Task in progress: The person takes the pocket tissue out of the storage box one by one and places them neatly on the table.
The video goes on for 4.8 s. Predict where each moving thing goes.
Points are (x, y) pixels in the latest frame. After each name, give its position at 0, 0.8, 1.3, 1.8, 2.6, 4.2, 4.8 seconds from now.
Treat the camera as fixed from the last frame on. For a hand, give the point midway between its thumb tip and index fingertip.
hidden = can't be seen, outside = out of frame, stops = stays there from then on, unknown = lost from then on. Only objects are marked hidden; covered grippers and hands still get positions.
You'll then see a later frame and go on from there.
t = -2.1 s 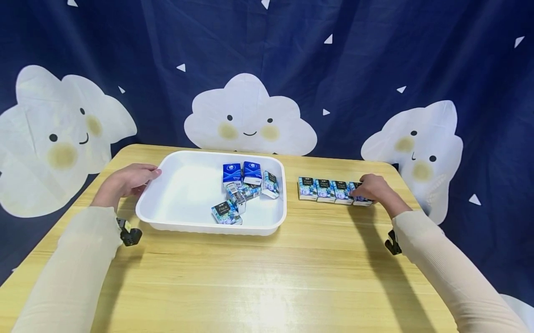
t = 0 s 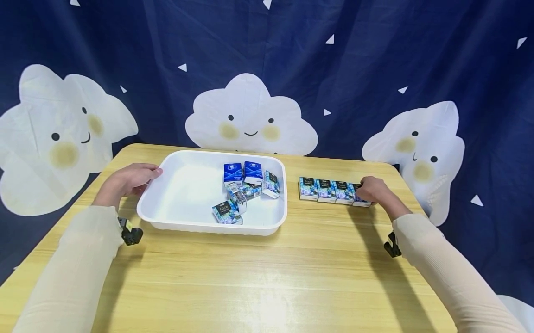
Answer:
right hand: (361, 191) (361, 189) (360, 179) (330, 172) (285, 176) (225, 192) (222, 191)

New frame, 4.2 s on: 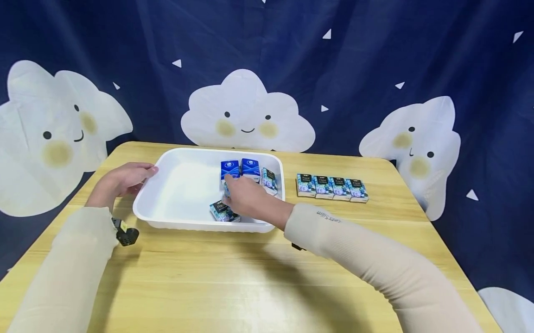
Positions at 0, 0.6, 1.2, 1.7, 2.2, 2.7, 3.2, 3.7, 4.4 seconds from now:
teal floral tissue pack: (230, 192) (230, 194) (231, 194) (230, 194) (232, 194) (232, 196) (233, 196) (240, 189) (267, 168)
right hand: (222, 190) (219, 189) (227, 191) (226, 189) (227, 192) (228, 195) (229, 193) (237, 186) (269, 160)

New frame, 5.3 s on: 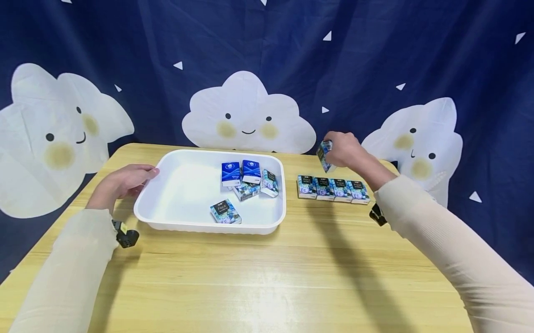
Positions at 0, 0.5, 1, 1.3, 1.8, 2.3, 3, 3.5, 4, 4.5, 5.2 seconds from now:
teal floral tissue pack: (325, 155) (355, 163) (375, 176) (375, 184) (375, 189) (377, 190) (377, 192) stops
right hand: (327, 148) (359, 155) (381, 167) (381, 175) (382, 181) (385, 183) (386, 187) (386, 191) stops

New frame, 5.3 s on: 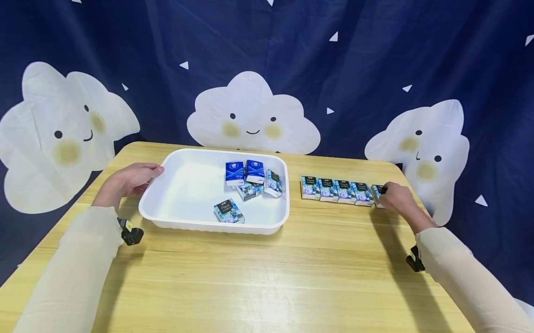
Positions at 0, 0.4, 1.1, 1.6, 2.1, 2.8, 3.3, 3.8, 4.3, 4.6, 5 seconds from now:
right hand: (387, 195) (383, 193) (383, 191) (382, 190) (359, 174) (297, 173) (259, 183) (233, 200) (222, 202) (218, 206) (219, 211)

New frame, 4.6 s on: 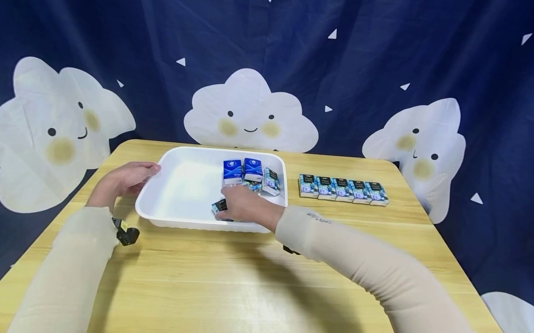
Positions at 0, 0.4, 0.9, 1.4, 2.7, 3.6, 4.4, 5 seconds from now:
teal floral tissue pack: (225, 210) (225, 209) (225, 209) (226, 208) (263, 173) (302, 171) (306, 204) (305, 210)
right hand: (216, 205) (217, 210) (218, 211) (219, 211) (257, 174) (297, 168) (301, 201) (303, 197)

